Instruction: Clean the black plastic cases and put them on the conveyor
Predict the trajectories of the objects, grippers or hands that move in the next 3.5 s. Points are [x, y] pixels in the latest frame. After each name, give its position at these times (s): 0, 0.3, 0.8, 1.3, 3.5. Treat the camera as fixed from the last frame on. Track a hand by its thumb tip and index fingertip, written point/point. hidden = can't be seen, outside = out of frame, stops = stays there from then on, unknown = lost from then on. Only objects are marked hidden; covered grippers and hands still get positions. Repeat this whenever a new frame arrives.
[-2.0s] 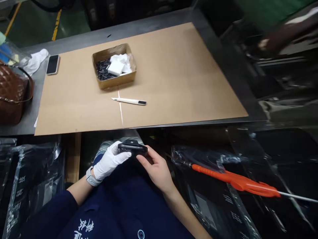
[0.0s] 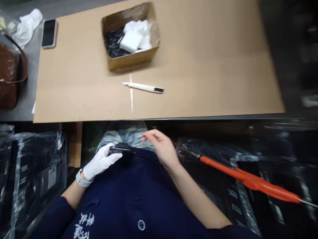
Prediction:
black ribbed plastic case: [122, 150] [150, 156] hidden outside hidden
left hand: [122, 153]/[122, 150] [141, 162]/[139, 157] [151, 157]/[144, 155] [158, 160]/[146, 156] [143, 133]/[144, 135]
right hand: [144, 132]/[141, 135] [156, 162]/[153, 153] unknown

